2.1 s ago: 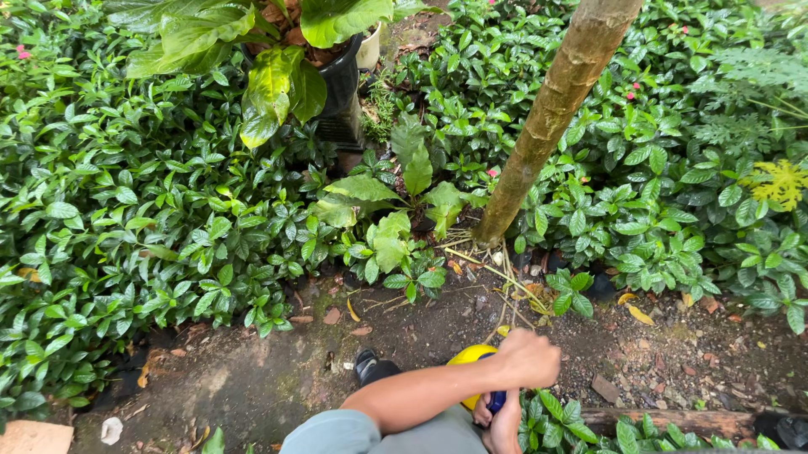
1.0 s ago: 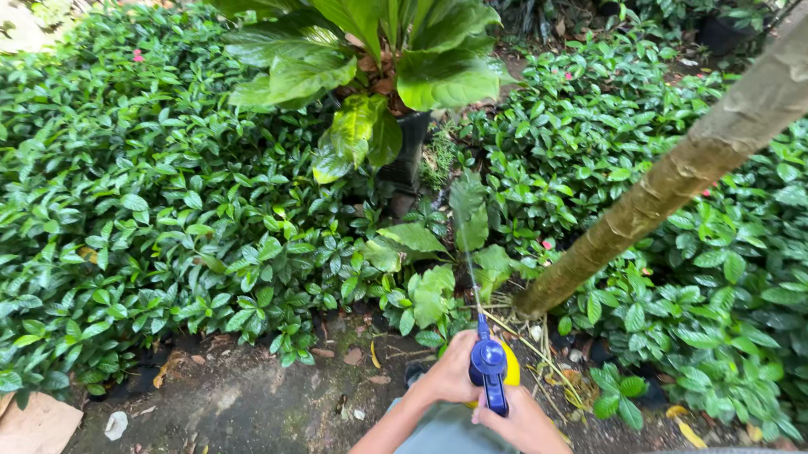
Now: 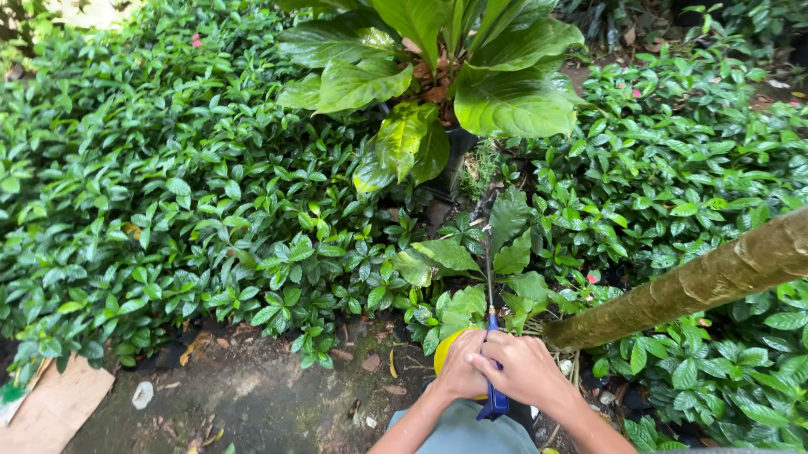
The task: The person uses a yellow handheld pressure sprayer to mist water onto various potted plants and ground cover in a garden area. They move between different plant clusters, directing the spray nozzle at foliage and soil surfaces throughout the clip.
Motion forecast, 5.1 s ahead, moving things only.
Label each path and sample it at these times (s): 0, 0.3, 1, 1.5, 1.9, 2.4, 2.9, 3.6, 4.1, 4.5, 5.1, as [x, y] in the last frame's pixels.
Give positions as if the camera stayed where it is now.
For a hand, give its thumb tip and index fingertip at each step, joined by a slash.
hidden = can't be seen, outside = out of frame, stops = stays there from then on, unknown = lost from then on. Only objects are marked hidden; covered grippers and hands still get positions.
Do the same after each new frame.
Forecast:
yellow pressure sprayer with blue head: [477, 367] [484, 366] [473, 365] [489, 369] [482, 374] [474, 368] [504, 363] [571, 372] [621, 392] [644, 411] [659, 413]
left hand: [499, 362]/[489, 345] [503, 378]/[493, 351] [496, 375]/[482, 343] [505, 381]/[499, 353] [499, 386]/[491, 358] [493, 368]/[486, 344] [520, 378]/[510, 346] [588, 391]/[577, 355] [667, 422]/[631, 373] [684, 433]/[655, 385] [701, 434]/[673, 380]
right hand: [469, 360]/[483, 358] [516, 346]/[539, 363] [485, 338]/[503, 359] [528, 362]/[536, 374] [519, 351]/[528, 370] [492, 332]/[503, 350] [515, 407]/[513, 396] [549, 416]/[558, 424] [597, 439]/[611, 441] outside [628, 453]/outside

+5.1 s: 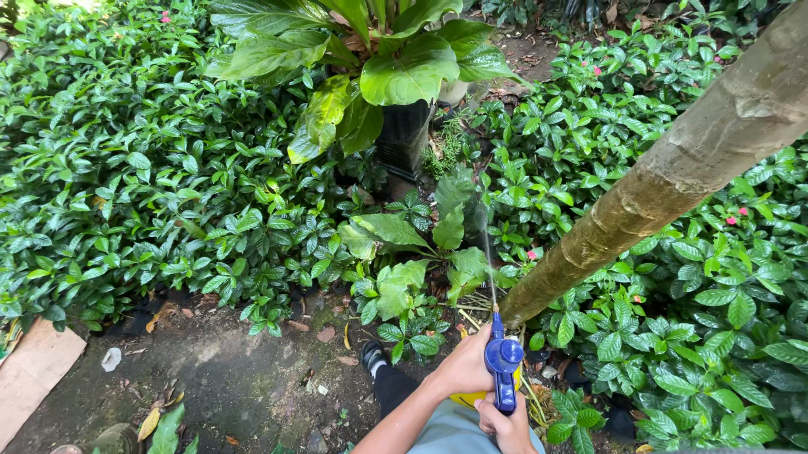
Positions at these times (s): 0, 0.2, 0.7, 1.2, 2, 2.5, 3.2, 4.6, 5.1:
yellow pressure sprayer with blue head: [500, 363] [497, 363] [488, 365] [488, 365] [501, 368] [495, 361] [494, 366] [455, 360] [415, 331]
left hand: [511, 376]/[504, 330] [506, 378]/[499, 335] [500, 377]/[485, 338] [497, 377]/[483, 337] [504, 383]/[499, 341] [499, 378]/[497, 332] [499, 382]/[486, 343] [462, 371]/[447, 338] [417, 341]/[407, 310]
right hand: [480, 402]/[491, 415] [476, 403]/[488, 416] [474, 407]/[486, 416] [474, 407]/[485, 414] [477, 404]/[488, 416] [472, 396]/[483, 402] [470, 401]/[483, 412] [445, 402]/[458, 406] [407, 372]/[418, 375]

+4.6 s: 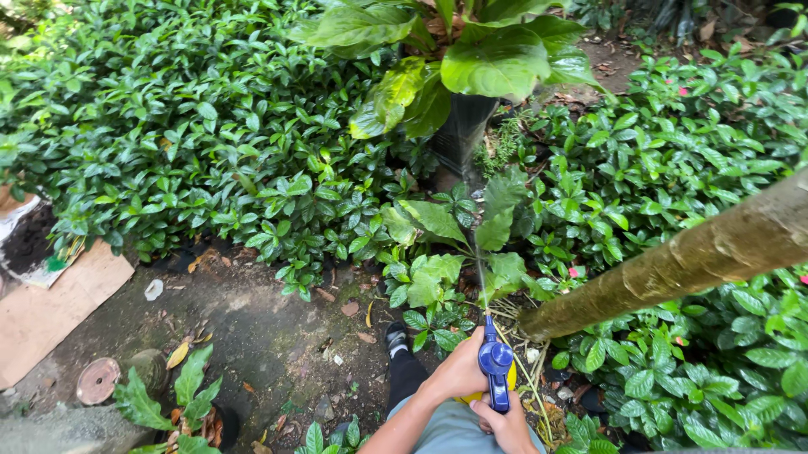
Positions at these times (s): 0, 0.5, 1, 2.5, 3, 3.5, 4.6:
yellow pressure sprayer with blue head: [494, 366] [457, 328] [418, 279] [388, 264] [375, 262] stops
left hand: [504, 378]/[492, 343] [461, 339]/[454, 306] [420, 287]/[415, 252] [384, 266]/[387, 238] [372, 265]/[367, 233] [365, 265]/[364, 237] [370, 272]/[367, 245]
right hand: [474, 404]/[486, 410] [440, 366]/[451, 371] [404, 321]/[413, 319] [376, 304]/[379, 314] [371, 306]/[377, 316] [365, 304]/[370, 310] [360, 313]/[368, 308]

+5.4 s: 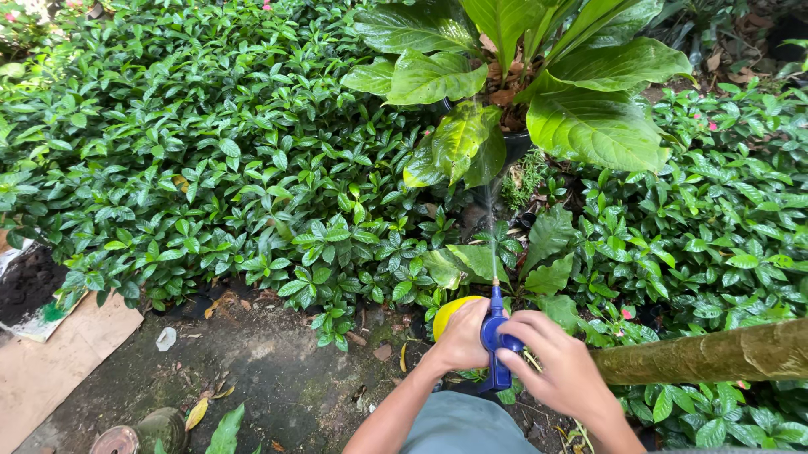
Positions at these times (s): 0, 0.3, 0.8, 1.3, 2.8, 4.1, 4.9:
yellow pressure sprayer with blue head: [486, 335] [498, 341] [518, 344] [515, 337] [540, 346] [674, 421] [678, 431]
left hand: [504, 348]/[500, 318] [514, 353]/[512, 323] [526, 358]/[535, 334] [526, 352]/[529, 326] [560, 350]/[544, 321] [704, 438]/[679, 400] [710, 448]/[683, 404]
right hand: [510, 359]/[513, 337] [521, 341]/[549, 354] [579, 338]/[575, 350] [575, 330]/[566, 348] [565, 417]/[539, 398] outside outside

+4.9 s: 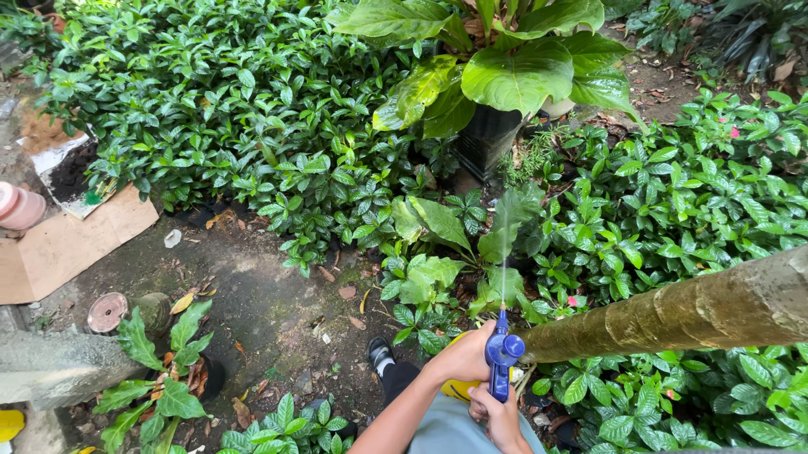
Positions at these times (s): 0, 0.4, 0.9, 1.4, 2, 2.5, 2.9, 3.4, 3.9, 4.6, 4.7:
yellow pressure sprayer with blue head: [496, 359] [483, 355] [466, 353] [454, 349] [454, 346] [463, 347] [454, 348] [440, 351] [446, 350] [379, 376] [363, 388]
left hand: [505, 370]/[501, 334] [493, 367]/[486, 335] [476, 364]/[467, 329] [463, 360]/[450, 328] [462, 355]/[451, 323] [470, 360]/[462, 318] [461, 357]/[451, 325] [449, 358]/[435, 326] [454, 359]/[439, 327] [380, 365]/[357, 353] [363, 375]/[339, 366]
right hand: [473, 388]/[485, 403] [464, 388]/[477, 400] [453, 389]/[468, 400] [442, 385]/[457, 397] [442, 380]/[459, 392] [447, 380]/[463, 391] [442, 382]/[458, 393] [433, 386]/[452, 394] [438, 384]/[455, 393] [388, 399]/[401, 391] [374, 408]/[385, 398]

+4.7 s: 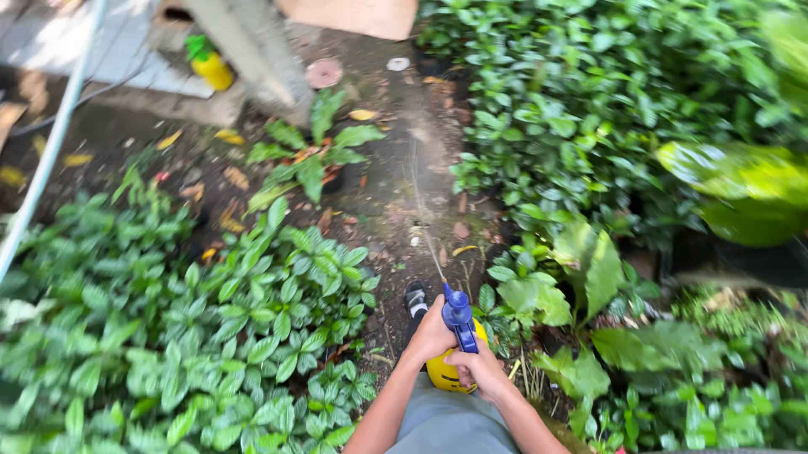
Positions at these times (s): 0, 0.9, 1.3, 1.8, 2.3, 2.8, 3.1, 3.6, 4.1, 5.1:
yellow pressure sprayer with blue head: [458, 338] [409, 295] [419, 300] [470, 325] [489, 318] [484, 325] [493, 329] [501, 331] [498, 333] [500, 327]
left hand: [470, 332]/[459, 304] [418, 279]/[405, 261] [426, 285]/[409, 264] [478, 311]/[442, 272] [498, 304]/[469, 272] [493, 311]/[475, 282] [503, 314]/[483, 284] [512, 318]/[480, 283] [509, 322]/[484, 287] [510, 314]/[478, 279]
right hand: [449, 357]/[464, 362] [405, 302]/[422, 302] [418, 308]/[435, 307] [473, 335]/[492, 334] [492, 331]/[510, 331] [486, 339]/[503, 338] [495, 342]/[513, 341] [505, 347]/[521, 344] [502, 349]/[519, 347] [503, 343]/[521, 341]

